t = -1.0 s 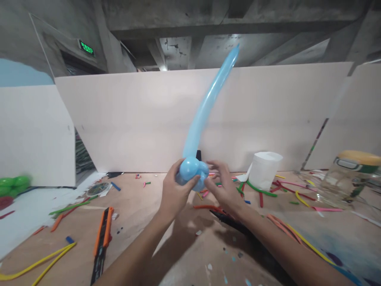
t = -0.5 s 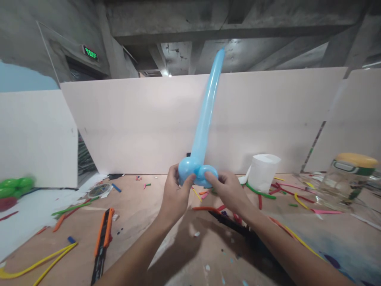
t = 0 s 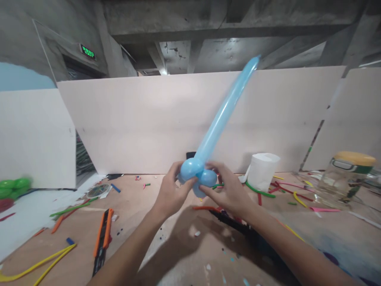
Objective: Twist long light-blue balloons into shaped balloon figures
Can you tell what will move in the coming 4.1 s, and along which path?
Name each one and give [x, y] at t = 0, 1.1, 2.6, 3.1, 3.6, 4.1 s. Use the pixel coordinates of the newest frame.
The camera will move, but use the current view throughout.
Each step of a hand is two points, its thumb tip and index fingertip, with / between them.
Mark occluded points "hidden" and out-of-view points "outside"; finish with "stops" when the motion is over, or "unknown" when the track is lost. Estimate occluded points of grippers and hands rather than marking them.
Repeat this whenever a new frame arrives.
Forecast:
long light-blue twisted balloon: [199, 164] [203, 177] [201, 169] [201, 170] [203, 168] [200, 170]
left hand: [195, 177]/[190, 166] [201, 189]/[193, 165] [190, 184]/[191, 174] [192, 179]/[191, 164] [197, 173]/[198, 164] [192, 172]/[193, 172]
right hand: [203, 184]/[206, 172] [210, 168]/[210, 178] [209, 167]/[208, 177] [211, 186]/[209, 159] [201, 185]/[215, 173] [212, 165]/[213, 180]

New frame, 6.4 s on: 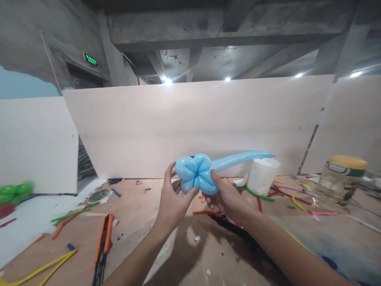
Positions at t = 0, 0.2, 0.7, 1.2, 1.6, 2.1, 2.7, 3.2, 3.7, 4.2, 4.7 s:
left hand: [197, 186]/[177, 163] [196, 185]/[175, 164] [198, 186]/[176, 163] [185, 176]/[190, 181] [186, 176]/[193, 181] [183, 176]/[190, 186] [187, 178]/[191, 180] [185, 175]/[190, 182] [189, 178]/[191, 176] [195, 183]/[190, 173] [194, 182]/[189, 173]

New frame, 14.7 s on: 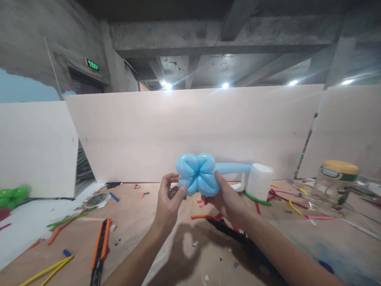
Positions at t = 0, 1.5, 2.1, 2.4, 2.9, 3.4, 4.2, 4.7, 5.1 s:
long light-blue twisted balloon: [201, 173] [194, 179] [208, 218] [209, 217] [197, 189] [198, 195] [201, 197] [196, 200] [194, 201]
left hand: [186, 184]/[179, 178] [184, 184]/[176, 170] [208, 223]/[194, 187] [201, 220]/[202, 188] [192, 181]/[184, 170] [196, 187]/[191, 172] [206, 196]/[197, 185] [185, 176]/[194, 182] [178, 172]/[186, 189]
right hand: [214, 170]/[204, 183] [211, 199]/[221, 170] [220, 192]/[218, 202] [215, 191]/[215, 203] [207, 181]/[206, 182] [204, 204]/[206, 192] [211, 192]/[221, 215] [214, 210]/[208, 215] [223, 208]/[207, 207]

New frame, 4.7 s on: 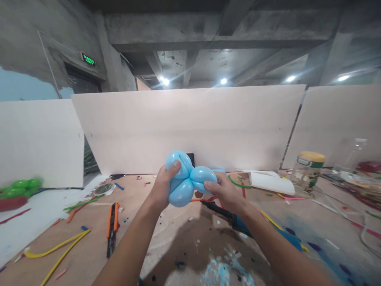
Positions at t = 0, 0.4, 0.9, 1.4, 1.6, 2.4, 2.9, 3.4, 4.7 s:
long light-blue twisted balloon: [189, 178] [187, 180] [196, 175] [185, 173] [184, 171] [197, 168] [199, 171] [186, 165] [193, 177]
left hand: [180, 160]/[188, 166] [176, 159]/[182, 172] [194, 189]/[194, 169] [186, 171]/[180, 174] [184, 169]/[181, 170] [194, 181]/[188, 159] [192, 171]/[193, 172] [187, 175]/[185, 169] [185, 172]/[189, 174]
right hand: [201, 183]/[198, 189] [209, 184]/[197, 183] [204, 183]/[202, 167] [196, 189]/[197, 174] [195, 189]/[200, 178] [202, 151]/[202, 158] [207, 154]/[196, 165] [191, 176]/[192, 163] [198, 166]/[193, 176]

